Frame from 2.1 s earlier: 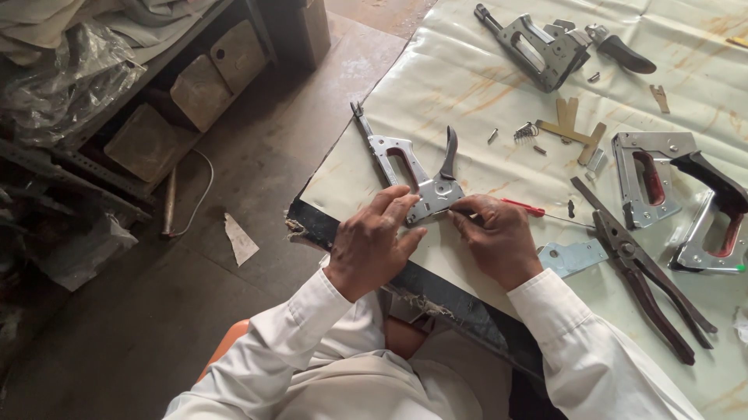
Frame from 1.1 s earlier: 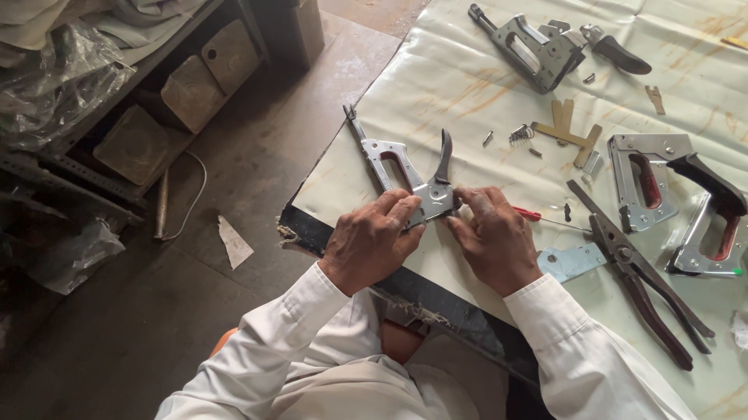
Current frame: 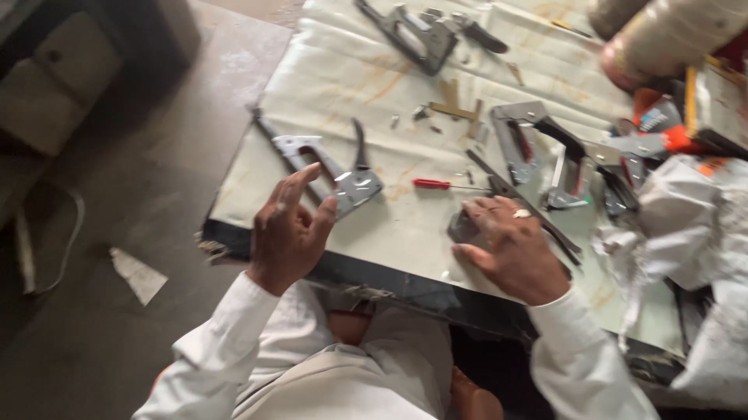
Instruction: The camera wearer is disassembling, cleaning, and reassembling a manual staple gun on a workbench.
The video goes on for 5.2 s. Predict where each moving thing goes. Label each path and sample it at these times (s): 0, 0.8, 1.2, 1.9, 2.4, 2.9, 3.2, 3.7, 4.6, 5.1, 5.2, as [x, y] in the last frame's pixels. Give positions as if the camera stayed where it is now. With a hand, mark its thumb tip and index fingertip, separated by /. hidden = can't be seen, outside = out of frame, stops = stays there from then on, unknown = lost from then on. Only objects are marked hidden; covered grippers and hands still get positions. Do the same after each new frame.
metal staple gun cover: [465, 229] [408, 226] [375, 228] [407, 240] [438, 257] [449, 247] [455, 242] [467, 262] [464, 255] stops
stained white cloth: [690, 233] [690, 233] [690, 233] [690, 233] [673, 246] [617, 330] [609, 337] [630, 343] [547, 324] [551, 313] [544, 322]
left hand: [334, 203]/[317, 167] [308, 199]/[304, 180] [353, 260]/[339, 234] [382, 235]/[390, 214] [433, 221]/[463, 227] [438, 218]/[466, 222] [450, 220]/[469, 221] [470, 236]/[481, 235] [463, 221]/[475, 240] [464, 218]/[463, 250] [462, 213]/[467, 241]
right hand: [462, 253]/[475, 203] [420, 220]/[417, 206] [402, 222]/[396, 208] [409, 270]/[427, 248] [639, 270]/[647, 267] [550, 353]/[549, 342] [451, 306]/[457, 277] [452, 300]/[472, 271] [471, 287]/[476, 257] [563, 275]/[567, 255] [547, 283]/[536, 270]

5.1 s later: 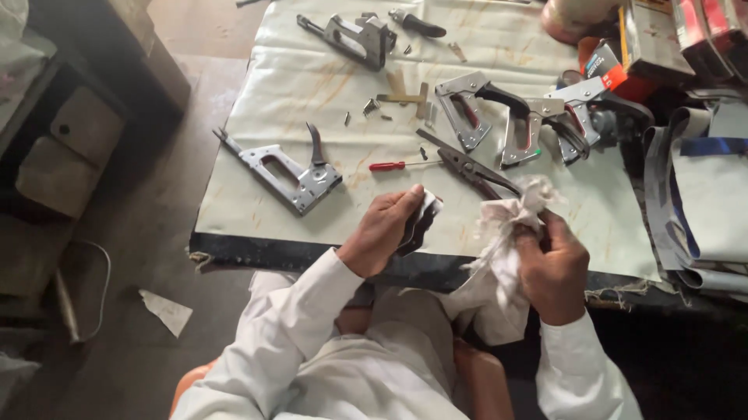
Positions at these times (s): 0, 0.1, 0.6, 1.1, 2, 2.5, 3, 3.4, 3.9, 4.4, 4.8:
metal staple gun cover: [422, 222] [424, 225] hidden hidden [431, 222] [428, 203] [428, 204] [403, 190] [406, 207] [404, 208] [391, 224]
stained white cloth: [497, 257] [489, 265] [443, 276] [427, 297] [418, 291] [418, 275] [408, 287] [448, 261] [517, 309] [474, 253] [423, 188]
left hand: [419, 193]/[424, 222] [419, 189]/[428, 214] [442, 207]/[440, 199] [450, 221]/[449, 208] [444, 205]/[443, 202] [423, 187]/[435, 195] [423, 179]/[431, 190] [381, 160]/[410, 172] [387, 172]/[413, 182] [386, 173]/[425, 189] [395, 180]/[423, 184]
right hand: [521, 227]/[524, 209] [507, 238]/[499, 229] [453, 240]/[445, 223] [443, 255]/[437, 228] [431, 265]/[443, 220] [439, 247]/[446, 218] [424, 261]/[439, 198] [500, 238]/[501, 201] [563, 301]/[542, 288] unknown

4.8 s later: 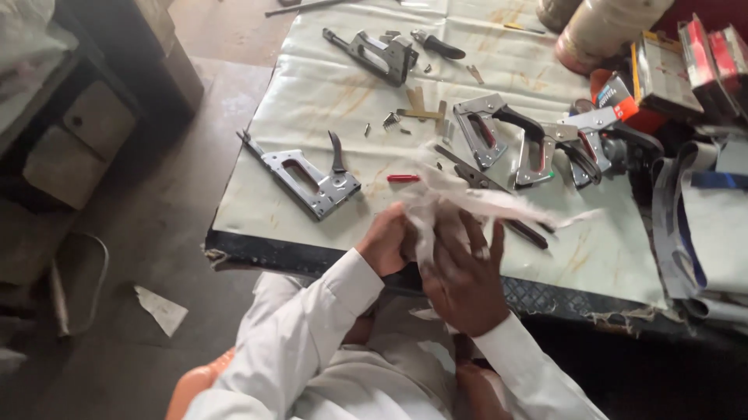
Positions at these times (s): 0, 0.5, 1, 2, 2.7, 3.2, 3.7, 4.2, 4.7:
metal staple gun cover: [409, 237] [418, 248] [416, 237] [411, 217] [407, 215] [408, 212] [410, 209] [411, 205] hidden
stained white cloth: [456, 204] [450, 242] [434, 252] [537, 250] [483, 207] [409, 232] [416, 224] [421, 236] [430, 235]
left hand: [416, 194]/[442, 200] [432, 208]/[443, 226] [424, 200]/[437, 219] [398, 180]/[431, 195] [390, 180]/[426, 189] [386, 179]/[416, 186] [402, 184]/[416, 195] [403, 185]/[415, 196] [418, 200]/[424, 200]
right hand: [411, 274]/[427, 239] [445, 254]/[449, 221] [414, 266]/[419, 227] [523, 249]/[533, 231] [510, 183]/[495, 185] [402, 233]/[408, 206] [408, 237]/[425, 206] [426, 232]/[425, 205] [436, 227]/[438, 197]

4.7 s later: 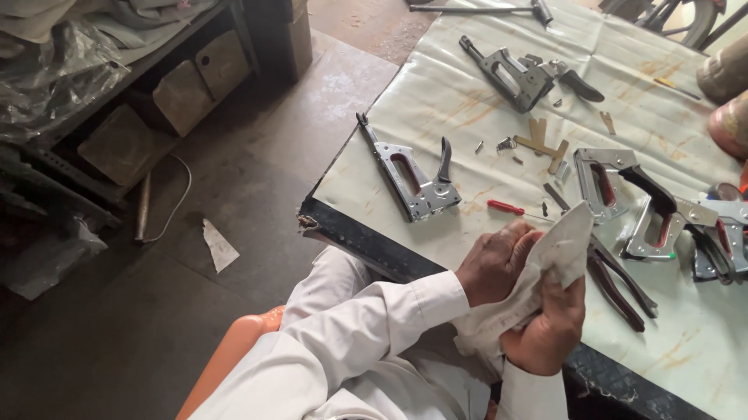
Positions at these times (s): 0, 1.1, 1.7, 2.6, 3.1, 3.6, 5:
metal staple gun cover: hidden [506, 232] [514, 233] [536, 232] [540, 223] [501, 213] [499, 280]
stained white cloth: [540, 274] [646, 338] [547, 303] [549, 301] [543, 295] [582, 297] [571, 280]
left hand: [537, 234]/[537, 234] [489, 184]/[522, 205] [514, 196]/[525, 219] [541, 190]/[558, 222] [540, 183]/[550, 211] [486, 163]/[519, 193] [534, 248]/[517, 274]
right hand: [554, 270]/[559, 237] [612, 334]/[628, 315] [497, 294]/[504, 263] [488, 314]/[493, 286] [477, 318]/[471, 305] [566, 313]/[562, 337] [553, 289]/[555, 272]

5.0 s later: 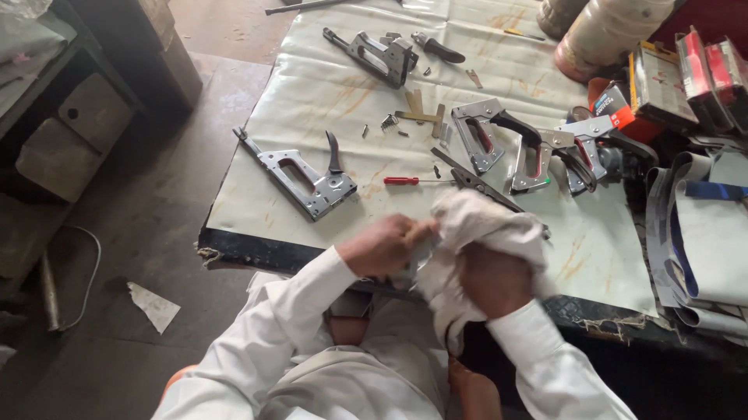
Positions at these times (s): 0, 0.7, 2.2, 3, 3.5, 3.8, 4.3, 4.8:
metal staple gun cover: [414, 259] [434, 234] [398, 243] [402, 246] [392, 250] [396, 246] stops
stained white cloth: [479, 239] [494, 265] [520, 265] [447, 263] [473, 206] stops
small red-handled screwdriver: [411, 181] [411, 181] [411, 181] [411, 181] [430, 156] [451, 275] [407, 260] [402, 255]
left hand: [432, 220]/[430, 248] [429, 209]/[442, 230] [379, 208]/[424, 222] [382, 213]/[425, 213] [374, 212]/[423, 223] [372, 211]/[404, 234] [374, 211]/[399, 237] [369, 210]/[403, 230]
right hand: [469, 252]/[467, 236] [453, 271]/[446, 260] [546, 278]/[568, 232] [446, 200]/[452, 224] [434, 169]/[437, 160] [450, 274]/[458, 264] [406, 270]/[408, 257] [408, 268]/[406, 254]

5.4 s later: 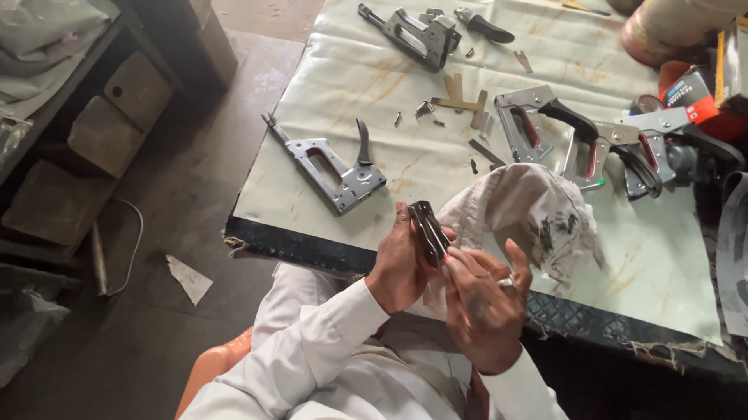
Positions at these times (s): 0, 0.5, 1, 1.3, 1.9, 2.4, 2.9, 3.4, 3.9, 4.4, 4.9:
metal staple gun cover: [429, 232] [430, 235] [431, 234] [427, 234] [425, 234] [433, 216] [443, 216] [445, 213] [440, 216] stops
stained white cloth: [520, 210] [520, 210] [520, 210] [520, 210] [520, 210] [505, 228] [482, 244] [499, 282] [478, 264] [483, 273] [483, 257]
small red-handled screwdriver: [443, 257] [444, 229] [462, 287] [482, 307] [491, 304] hidden hidden hidden [482, 244] [531, 262] [479, 275]
left hand: [398, 206]/[445, 229] [408, 210]/[439, 228] [402, 207]/[441, 224] [401, 204]/[437, 222] [401, 202]/[435, 222] [399, 188]/[437, 207] [407, 183]/[453, 207] [407, 182]/[449, 203] [411, 182]/[458, 211] [414, 186]/[459, 214] [411, 185]/[450, 212]
right hand: [448, 273]/[449, 257] [453, 259]/[453, 235] [460, 300]/[464, 294] [472, 314]/[481, 309] [490, 304]/[496, 299] [562, 232]/[567, 219] [473, 266]/[480, 255] [509, 280]/[510, 263] [480, 251]/[490, 228] [599, 258]/[568, 240] [476, 286]/[485, 271]

